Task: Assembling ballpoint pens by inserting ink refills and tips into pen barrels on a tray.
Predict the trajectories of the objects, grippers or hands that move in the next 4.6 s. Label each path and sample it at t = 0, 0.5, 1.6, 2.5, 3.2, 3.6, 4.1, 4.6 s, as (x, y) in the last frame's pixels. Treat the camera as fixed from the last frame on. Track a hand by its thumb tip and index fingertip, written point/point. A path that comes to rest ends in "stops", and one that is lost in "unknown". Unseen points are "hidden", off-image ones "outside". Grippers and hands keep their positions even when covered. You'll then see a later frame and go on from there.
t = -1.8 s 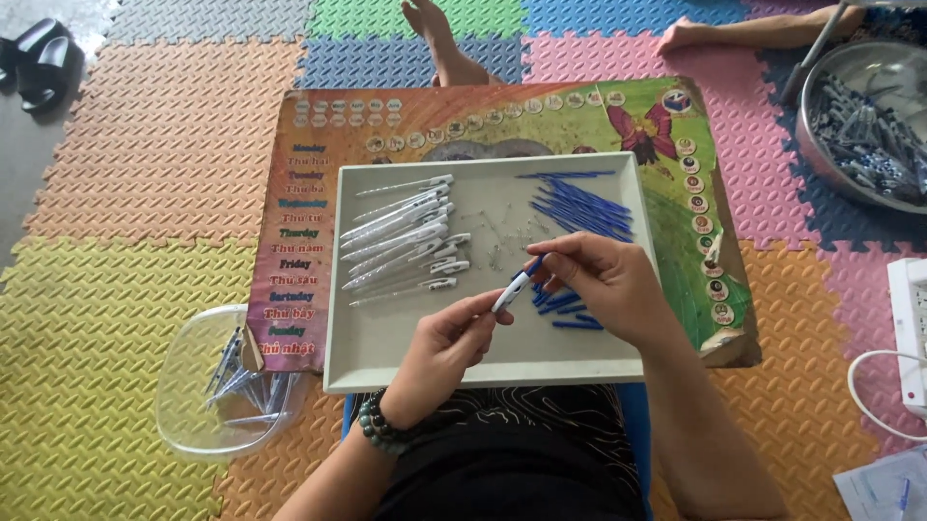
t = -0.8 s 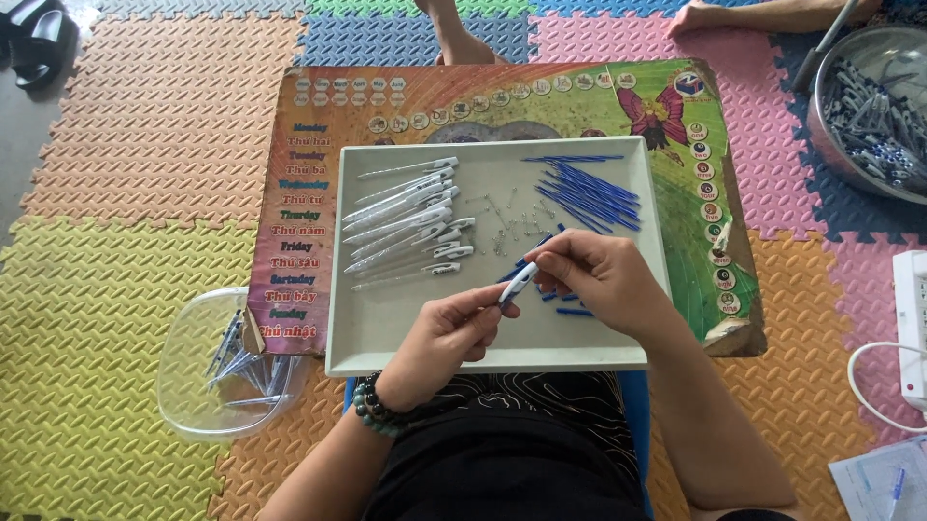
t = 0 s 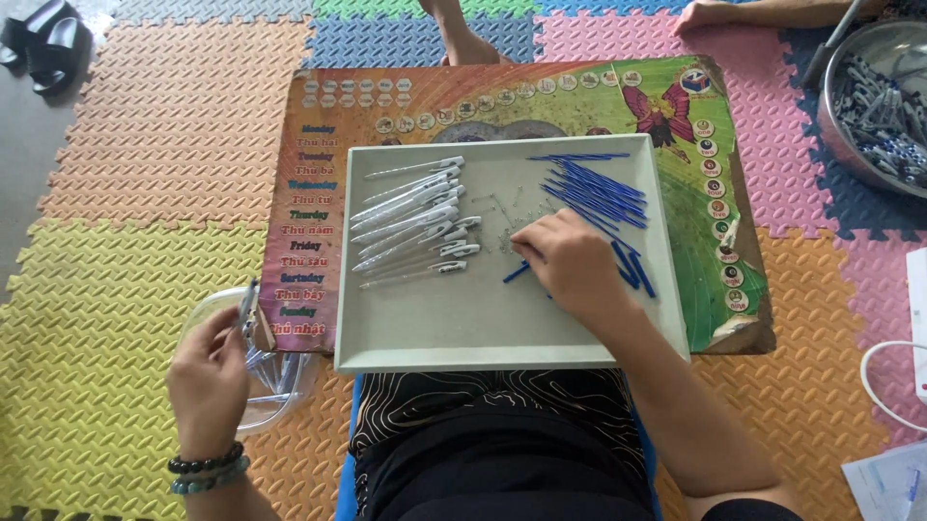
white pen barrel: (416, 274) (416, 274) (483, 287) (498, 268) (515, 276) (525, 286) (539, 300) (513, 280)
thin blue ink refill: hidden hidden hidden hidden (602, 224) (604, 242) (588, 256) hidden
small metal spring: hidden (504, 244) (541, 253) hidden hidden hidden hidden hidden
left hand: (238, 339)/(231, 311) (370, 292)/(378, 276) (464, 301)/(470, 292) (486, 293)/(500, 271) (498, 306)/(509, 276) (501, 310)/(517, 282) (509, 321)/(529, 295) (492, 306)/(508, 280)
right hand: (520, 246)/(518, 238) (516, 261)/(510, 245) (549, 255)/(558, 233) (631, 245)/(635, 242) (655, 226)/(650, 224) (663, 228)/(660, 230) (625, 221)/(613, 221) (557, 263)/(558, 256)

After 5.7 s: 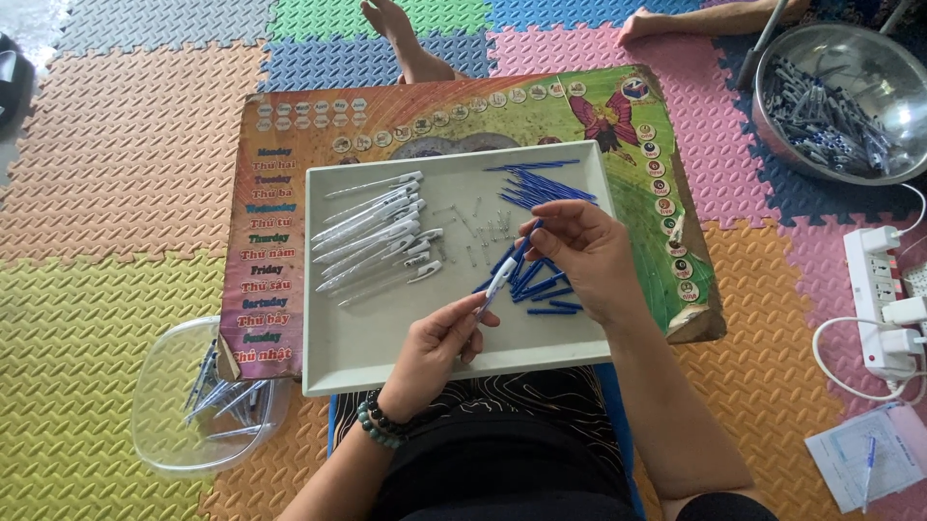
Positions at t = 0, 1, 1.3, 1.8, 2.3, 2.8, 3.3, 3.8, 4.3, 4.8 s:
white pen barrel: (492, 288) (495, 289) (495, 287) (495, 288) (496, 289) (353, 292) hidden hidden hidden hidden
white pen barrel: (394, 284) (394, 284) (394, 284) (394, 284) (394, 284) (394, 284) (394, 284) (400, 283) (468, 286) (466, 287)
small metal spring: hidden hidden hidden hidden hidden hidden hidden (467, 252) (483, 239) (478, 254)
left hand: (467, 320)/(483, 290) (470, 321)/(485, 291) (468, 319)/(485, 291) (470, 321)/(482, 291) (469, 318)/(483, 289) (365, 317)/(366, 278) (192, 374)/(176, 351) (390, 300)/(400, 283) (457, 317)/(464, 294) (456, 316)/(466, 293)
right hand: (537, 235)/(536, 213) (524, 249)/(523, 240) (523, 253)/(518, 248) (519, 255)/(520, 259) (523, 254)/(517, 255) (504, 243)/(500, 233) (476, 257)/(475, 253) (471, 259)/(466, 248) (491, 241)/(495, 229) (492, 249)/(496, 242)

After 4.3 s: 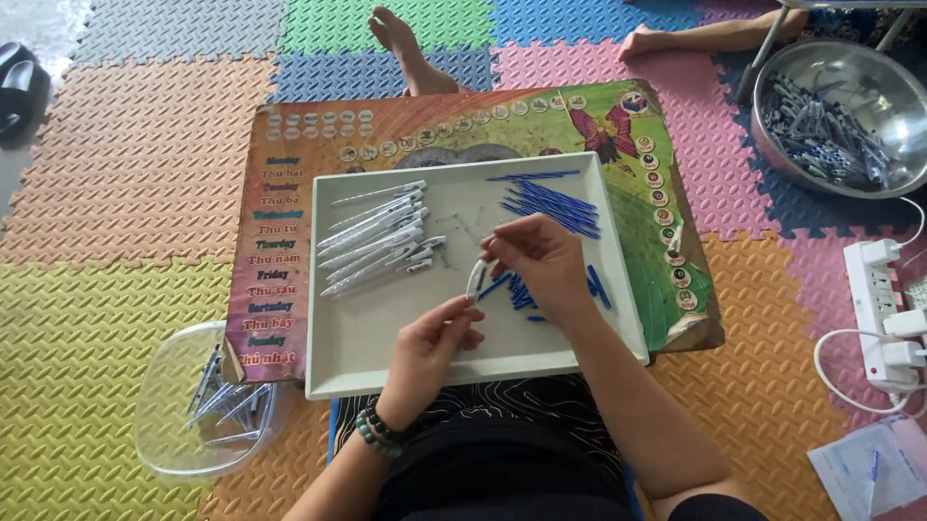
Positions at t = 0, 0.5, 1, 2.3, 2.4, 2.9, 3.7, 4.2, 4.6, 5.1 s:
white pen barrel: (472, 289) (470, 291) (473, 294) (476, 297) (476, 297) (479, 296) (493, 310) stops
thin blue ink refill: hidden hidden hidden hidden (559, 221) (556, 215) (540, 265) hidden hidden hidden
blue pen plunger: hidden hidden hidden hidden hidden hidden hidden hidden (579, 276) (534, 253)
left hand: (461, 321)/(468, 298) (461, 320)/(470, 297) (461, 322)/(470, 299) (467, 324)/(472, 301) (467, 324)/(472, 301) (472, 323)/(476, 301) (479, 331)/(488, 310) stops
right hand: (495, 246)/(499, 234) (496, 253)/(500, 246) (494, 261)/(493, 257) (590, 238)/(602, 237) (587, 239)/(600, 236) (591, 230)/(587, 229) (567, 232)/(559, 231) (572, 258)/(565, 247) (587, 289)/(593, 279) (539, 259)/(541, 250)

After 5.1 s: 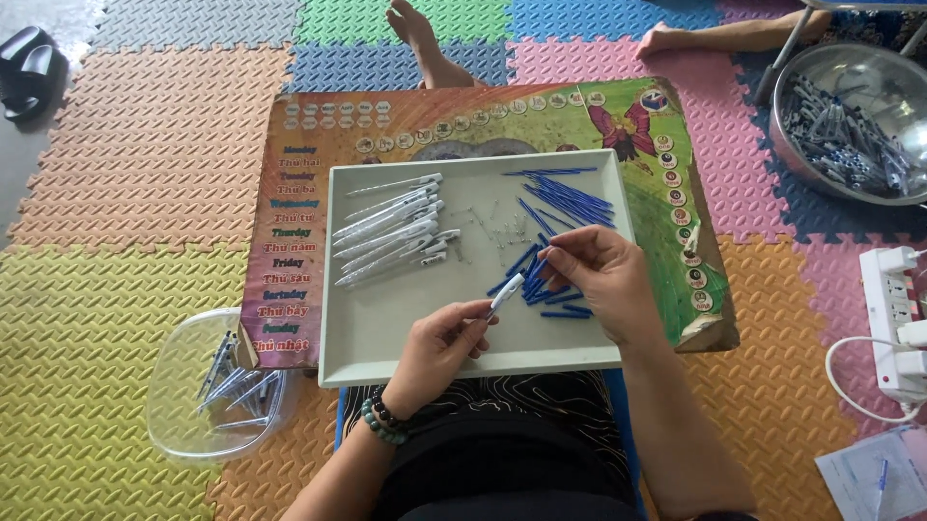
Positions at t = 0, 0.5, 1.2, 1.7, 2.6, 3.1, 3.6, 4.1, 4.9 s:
white pen barrel: (500, 300) (499, 299) (499, 299) (498, 297) (391, 285) (189, 313) hidden hidden hidden
white pen barrel: (403, 269) (403, 269) (403, 269) (403, 269) (403, 269) (403, 269) (401, 265) (469, 283) (481, 280)
blue pen plunger: (546, 247) (530, 265) (524, 270) hidden hidden hidden hidden hidden hidden
small metal spring: hidden hidden hidden hidden hidden hidden (508, 237) (512, 241) (497, 254)
left hand: (482, 323)/(491, 303) (479, 323)/(490, 302) (477, 321)/(489, 300) (477, 321)/(490, 303) (377, 312)/(382, 288) (181, 342)/(176, 327) (393, 281)/(400, 269) (458, 297)/(461, 285) (470, 300)/(471, 284)
right hand: (552, 253)/(554, 245) (547, 249)/(547, 239) (537, 267)/(531, 257) (533, 274)/(522, 268) (543, 258)/(542, 249) (506, 254)/(510, 250) (507, 241)/(508, 233) (521, 237)/(516, 236) (510, 262)/(500, 252)

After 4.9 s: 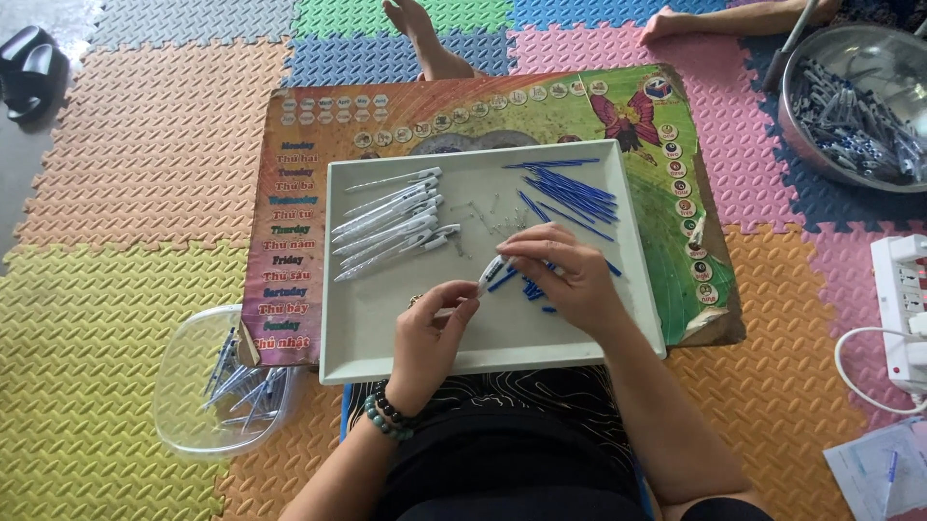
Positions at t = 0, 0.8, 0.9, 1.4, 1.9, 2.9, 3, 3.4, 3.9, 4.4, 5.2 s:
white pen barrel: (484, 281) (479, 276) (483, 278) (494, 287) (499, 291) (482, 273) (483, 272) (498, 286) stops
thin blue ink refill: hidden (578, 231) (566, 242) (571, 248) (541, 265) hidden hidden hidden hidden hidden hidden
blue pen plunger: hidden (599, 264) (599, 264) (599, 264) (597, 260) (594, 255) (591, 244) (551, 231) (535, 246) (532, 245) (536, 251)
left hand: (473, 300)/(474, 285) (478, 307)/(478, 280) (477, 308)/(480, 281) (478, 311)/(489, 291) (480, 314)/(493, 293) (480, 314)/(476, 279) (480, 314)/(474, 278) (485, 321)/(488, 291) stops
right hand: (514, 262)/(503, 251) (614, 222)/(612, 221) (620, 224)/(615, 224) (626, 222)/(622, 227) (564, 245)/(559, 242) (595, 258)/(598, 254) (589, 249)/(589, 242) (557, 232)/(555, 207) (546, 239)/(543, 219) (538, 245)/(531, 229) (541, 245)/(537, 234)

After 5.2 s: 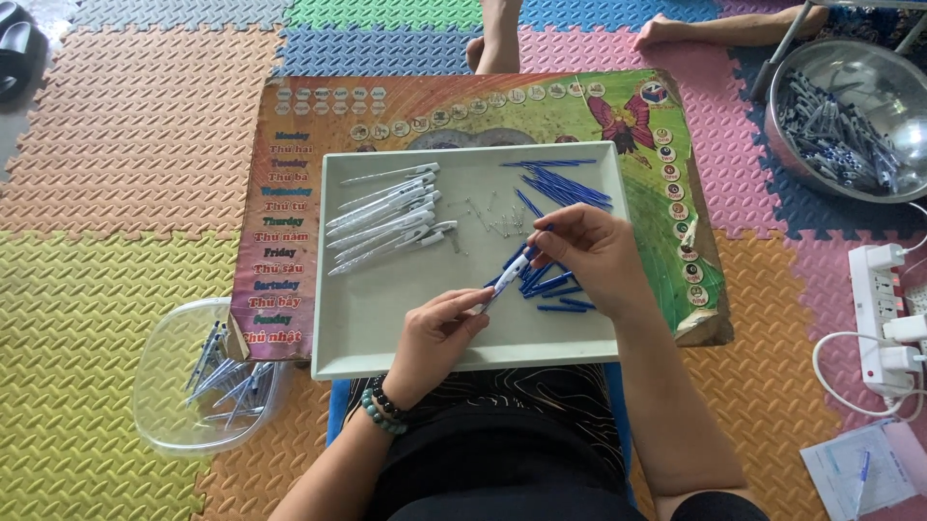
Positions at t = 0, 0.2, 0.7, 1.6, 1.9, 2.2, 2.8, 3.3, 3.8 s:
white pen barrel: (503, 282) (503, 281) (502, 280) (504, 281) (505, 282) (505, 281) (498, 286) (483, 293) (499, 274)
blue pen plunger: (537, 243) (537, 240) (536, 244) (537, 243) (540, 246) (538, 243) (521, 252) (480, 267) (526, 248)
right hand: (542, 238)/(538, 227) (547, 239)/(535, 221) (549, 238)/(544, 223) (550, 233)/(541, 226) (552, 237)/(544, 229) (553, 233)/(539, 227) (533, 241)/(517, 238) (492, 256)/(464, 250) (534, 247)/(522, 235)

